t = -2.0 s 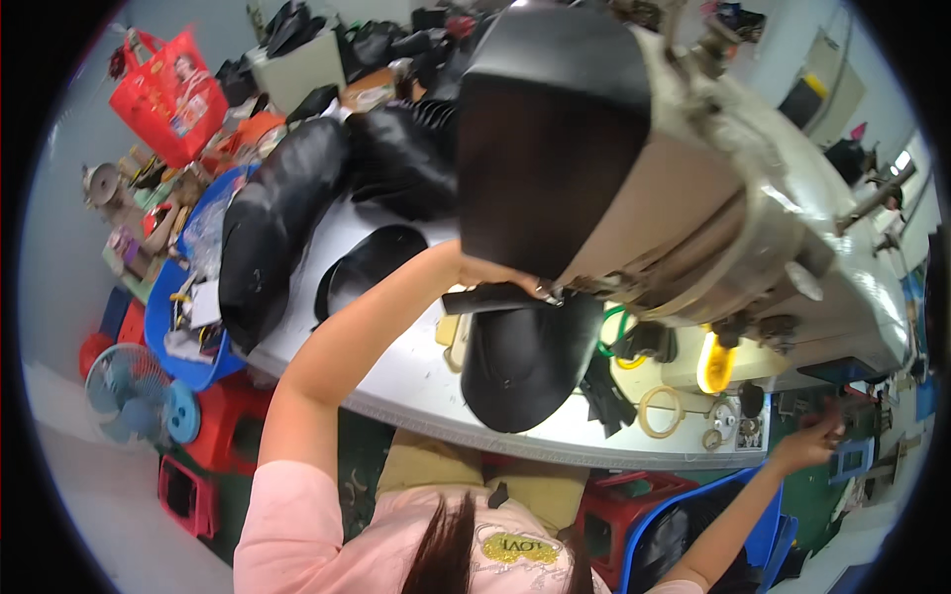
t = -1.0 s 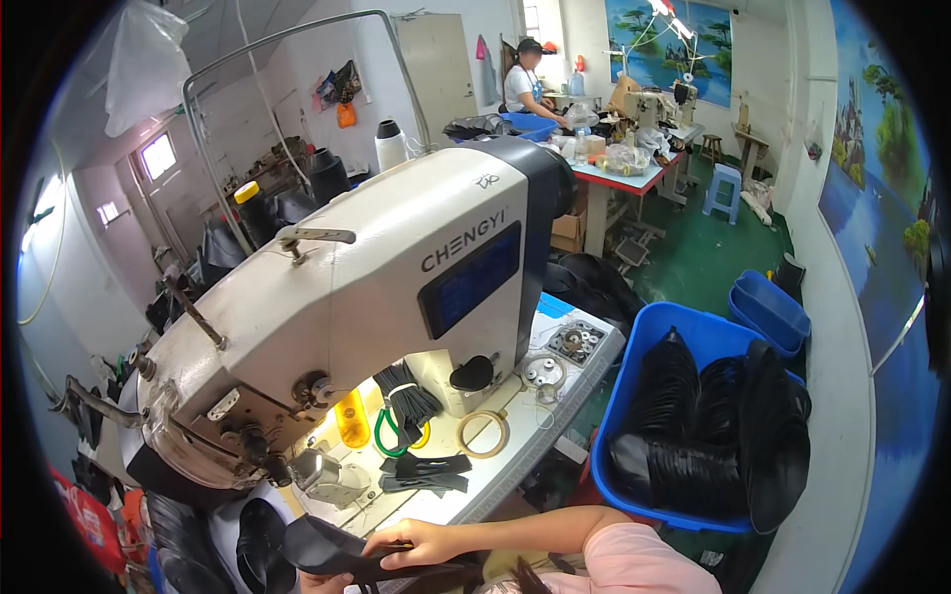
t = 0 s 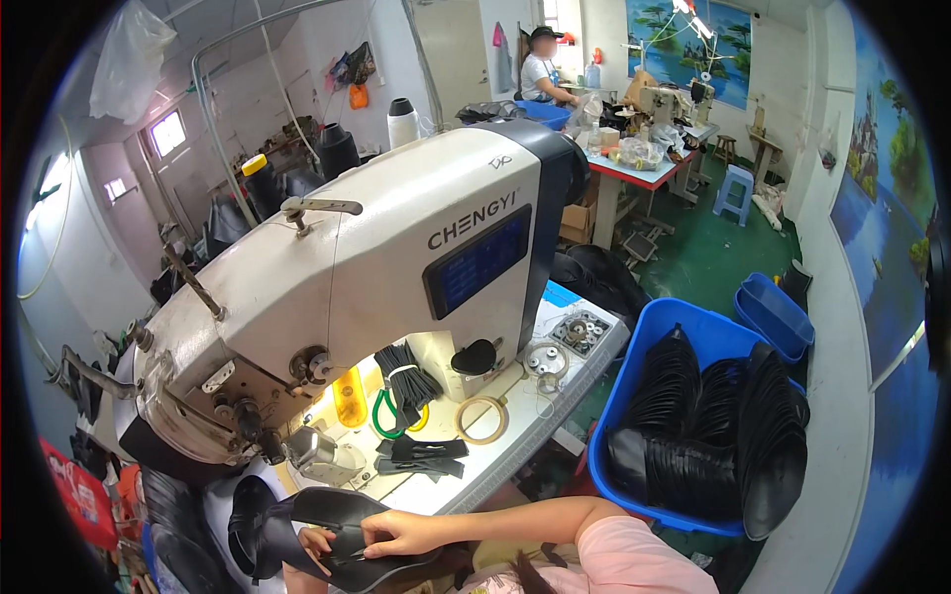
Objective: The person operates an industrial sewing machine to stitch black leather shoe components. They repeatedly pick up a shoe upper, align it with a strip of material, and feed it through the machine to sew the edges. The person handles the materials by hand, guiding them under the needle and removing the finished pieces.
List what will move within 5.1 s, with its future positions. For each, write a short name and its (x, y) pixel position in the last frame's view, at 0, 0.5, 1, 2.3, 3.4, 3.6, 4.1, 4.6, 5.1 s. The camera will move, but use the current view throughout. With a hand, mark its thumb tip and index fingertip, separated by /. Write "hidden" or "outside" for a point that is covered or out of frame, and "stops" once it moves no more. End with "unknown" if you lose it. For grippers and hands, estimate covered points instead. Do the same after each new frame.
black leather shoe upper with strap: (357, 536) (348, 539) (338, 536) (344, 535) (311, 537) (287, 525) (305, 508) (299, 524) (299, 521)
small thread snips: (351, 530) hidden hidden (470, 439) (361, 539) (395, 484) (375, 503) (368, 504) (366, 518)
left hand: (332, 557)/(328, 568) (323, 562)/(325, 578) (298, 547)/(317, 560) (318, 559)/(316, 573) (310, 552)/(314, 553) (283, 558)/(275, 549) (276, 560)/(282, 531) (314, 555)/(329, 542) (310, 555)/(324, 537)
right hand: (367, 554)/(375, 546) (359, 558)/(372, 552) (584, 297)/(580, 312) (484, 436)/(485, 443) (367, 533)/(364, 530) (382, 481)/(371, 467) (359, 513)/(355, 496) (361, 513)/(357, 514) (353, 531)/(359, 533)

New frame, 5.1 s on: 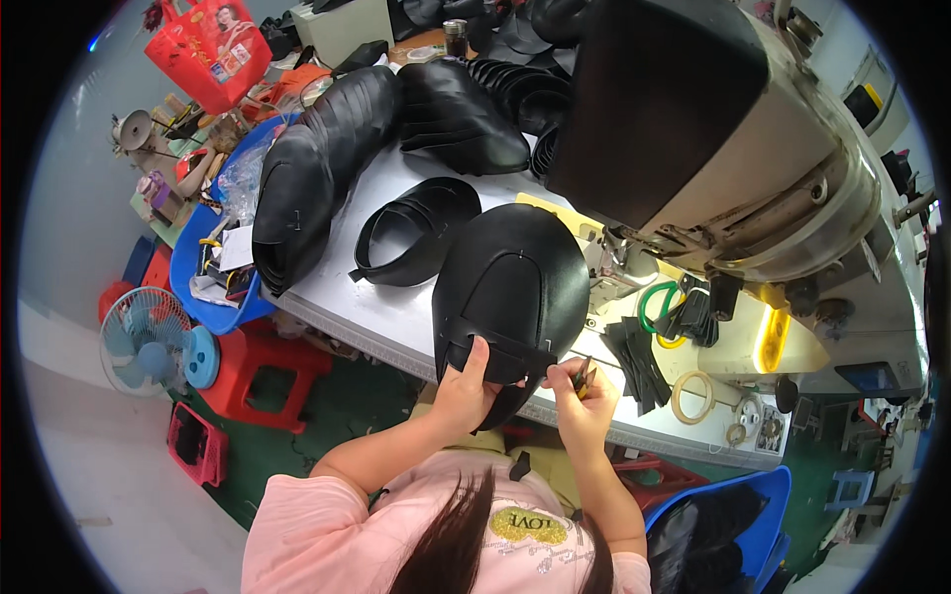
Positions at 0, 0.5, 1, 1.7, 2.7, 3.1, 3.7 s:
black leather shoe upper with strap: (510, 297) (518, 300) (536, 315) (551, 326) (571, 332) stops
small thread snips: (582, 376) (583, 367) (598, 365) (628, 379) stops
left hand: (476, 335)/(506, 333) (473, 331)/(512, 333) (478, 332)/(520, 336) (517, 361)/(532, 346) (540, 398)/(563, 384) (536, 394)/(553, 382) (534, 395)/(553, 383)
right hand: (553, 369)/(554, 376) (551, 361)/(555, 369) (553, 374)/(561, 338) (581, 386)/(595, 342) (580, 382)/(588, 355) (577, 386)/(584, 353) (575, 388)/(584, 351)

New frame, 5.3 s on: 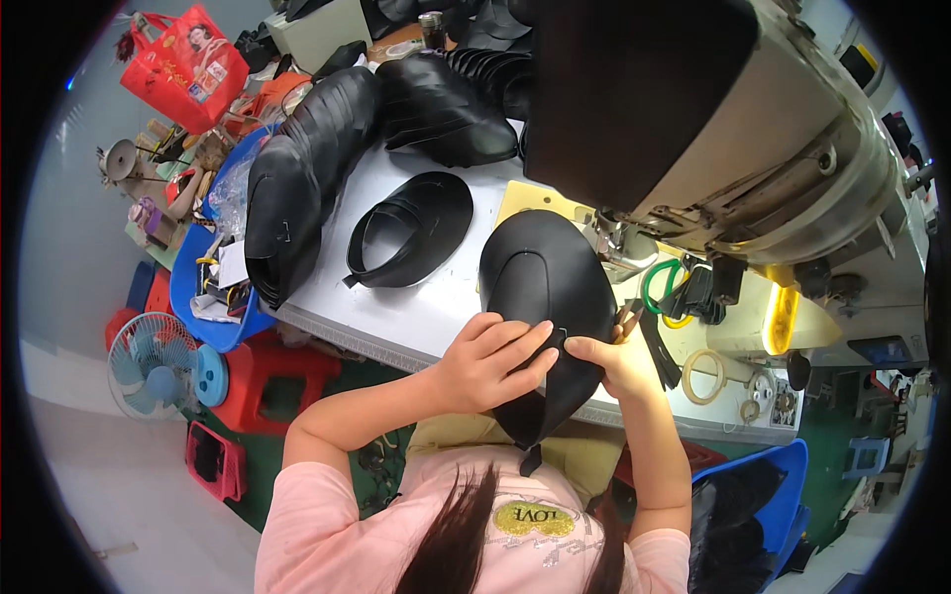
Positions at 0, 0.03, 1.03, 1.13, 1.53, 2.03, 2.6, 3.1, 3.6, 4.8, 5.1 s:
black leather shoe upper with strap: (545, 309) (547, 306) (601, 305) (601, 305) (603, 304) (603, 294) (606, 296) (607, 297) (590, 300) (530, 296) (530, 300)
small thread snips: (626, 322) (627, 318) hidden hidden hidden hidden hidden hidden hidden (626, 280) (616, 279)
left hand: (531, 362)/(549, 352) (533, 357)/(550, 346) (584, 256)/(600, 253) (584, 257)/(601, 253) (582, 257)/(596, 254) (583, 235)/(586, 234) (579, 245)/(589, 239) (578, 244)/(590, 240) (567, 270)/(577, 260) (519, 246)/(538, 239) (515, 253)/(535, 243)
right hand: (571, 345)/(578, 299) (573, 339)/(580, 292) (633, 290)/(634, 274) (634, 289)/(635, 274) (632, 290)/(644, 269) (776, 358)/(776, 354) (871, 378)/(871, 369) (910, 378)/(905, 370) unknown

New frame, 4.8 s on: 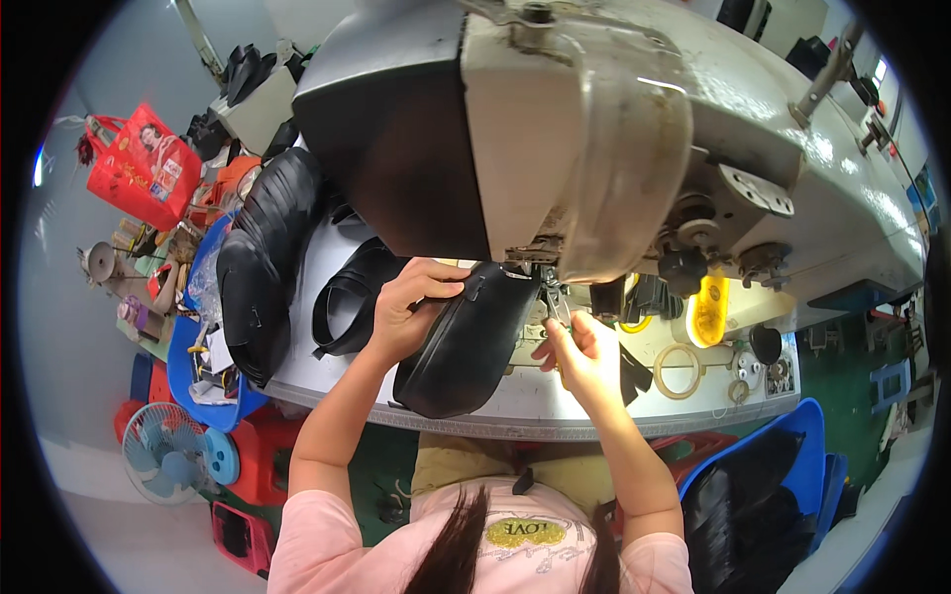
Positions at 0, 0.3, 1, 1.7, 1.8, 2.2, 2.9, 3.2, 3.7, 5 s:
black leather shoe upper with strap: (465, 342) (467, 345) (472, 347) (527, 353) (529, 341) (538, 332) (536, 333) (539, 329) stops
small thread snips: (556, 304) (546, 306) hidden hidden hidden (613, 337) (604, 335) (626, 343) (737, 379) hidden
left hand: (447, 298)/(459, 289) (445, 305)/(457, 293) (447, 308)/(457, 298) (479, 327)/(491, 319) (492, 318)/(510, 310) (509, 300)/(518, 290) (509, 293)/(518, 286) (502, 289)/(516, 283) (496, 280)/(507, 277) (504, 280)/(516, 275)
right hand: (548, 323)/(544, 330) (538, 314)/(536, 331) (585, 311)/(592, 303) (573, 289)/(580, 289) (586, 304)/(588, 306) (588, 323)/(596, 302) (585, 327)/(583, 309) (606, 333)/(607, 313) (754, 379)/(747, 368) (872, 313)/(873, 309)

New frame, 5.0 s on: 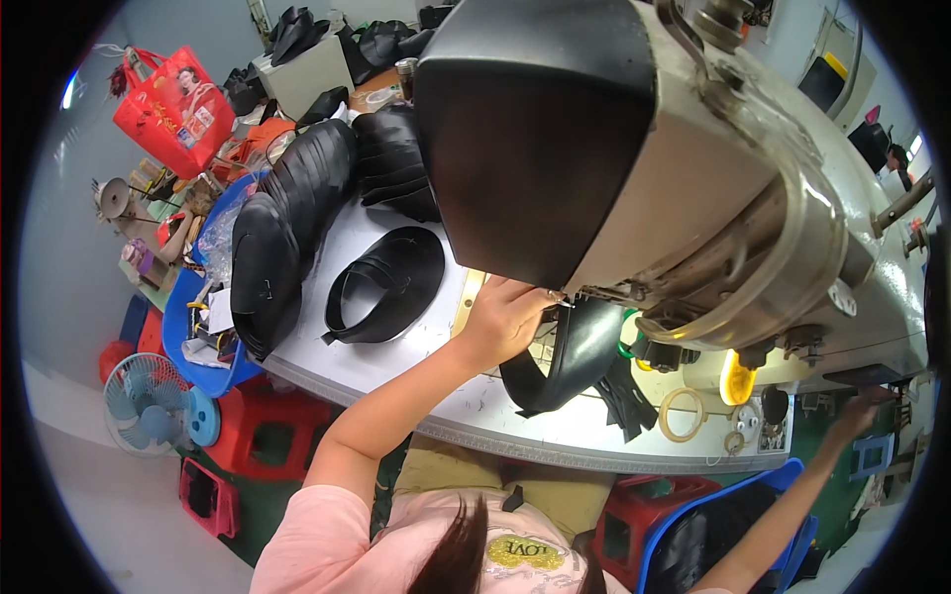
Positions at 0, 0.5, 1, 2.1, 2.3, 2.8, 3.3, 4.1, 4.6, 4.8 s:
black leather shoe upper with strap: (571, 353) (569, 351) (568, 355) (564, 356) (565, 353) (565, 358) (481, 351) (436, 406) (400, 375) (410, 395)
small thread snips: hidden hidden hidden hidden hidden (640, 387) (622, 397) (502, 371) (521, 380) (485, 367)
left hand: (536, 299)/(552, 297) (534, 298)/(545, 297) (538, 304)/(546, 305) (542, 309)/(551, 308) (536, 307)/(549, 306) (507, 334)/(527, 315) (457, 345)/(481, 326) (444, 386)/(454, 370) (396, 360)/(407, 340) (415, 370)/(427, 353)
right hand: (868, 382)/(870, 377) (850, 394)/(855, 384) (775, 418)/(772, 405) (904, 390)/(904, 381) (880, 414)/(881, 402) (629, 403)/(645, 372) (618, 401)/(627, 375) (499, 381)/(517, 368) (509, 384)/(524, 378) (485, 380)/(505, 367)

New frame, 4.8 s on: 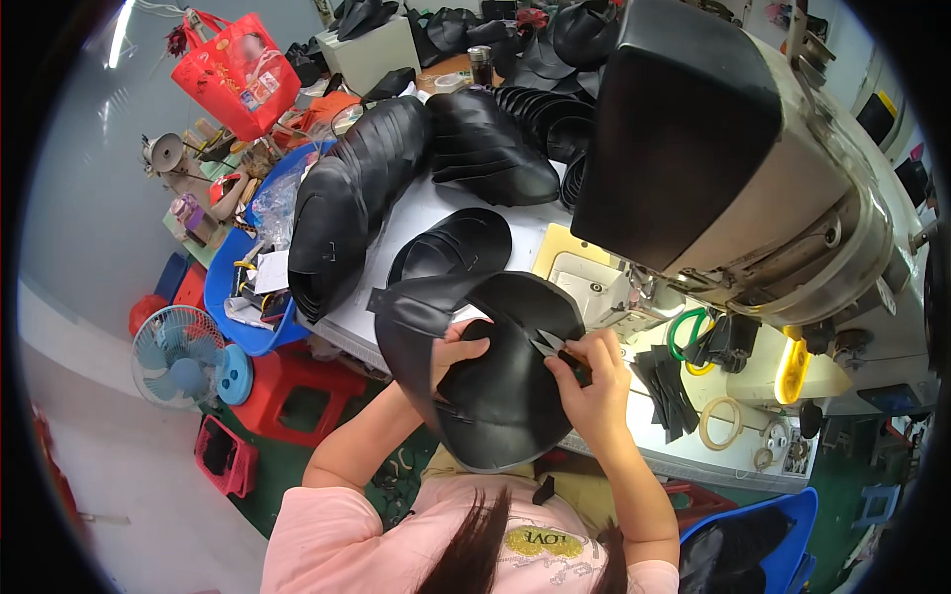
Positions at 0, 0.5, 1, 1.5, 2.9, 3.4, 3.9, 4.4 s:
black leather shoe upper with strap: (481, 365) (485, 377) (479, 368) (445, 272) (457, 258) stops
black leather shoe upper: (325, 248) (325, 248) (325, 248) (325, 248) (284, 279) (580, 362) (586, 370) (594, 342)
black leather strap: hidden hidden hidden hidden hidden (594, 441) (573, 439) (554, 382)
small thread snips: (556, 347) (558, 345) (547, 345) (622, 373) (693, 395) (658, 410) (607, 430) hidden
left hand: (486, 343)/(500, 327) (499, 351)/(503, 333) (482, 341)/(489, 325) (415, 264)/(430, 259) (249, 313)/(265, 285) (562, 379)/(573, 396) (583, 395)/(588, 406) (596, 362)/(590, 369)
right hand: (554, 361)/(576, 350) (550, 354)/(573, 347) (547, 356)/(566, 350) (612, 377)/(625, 374) (683, 388)/(694, 393) (605, 427)/(614, 456) (579, 421)/(583, 444) (661, 381)/(664, 368)

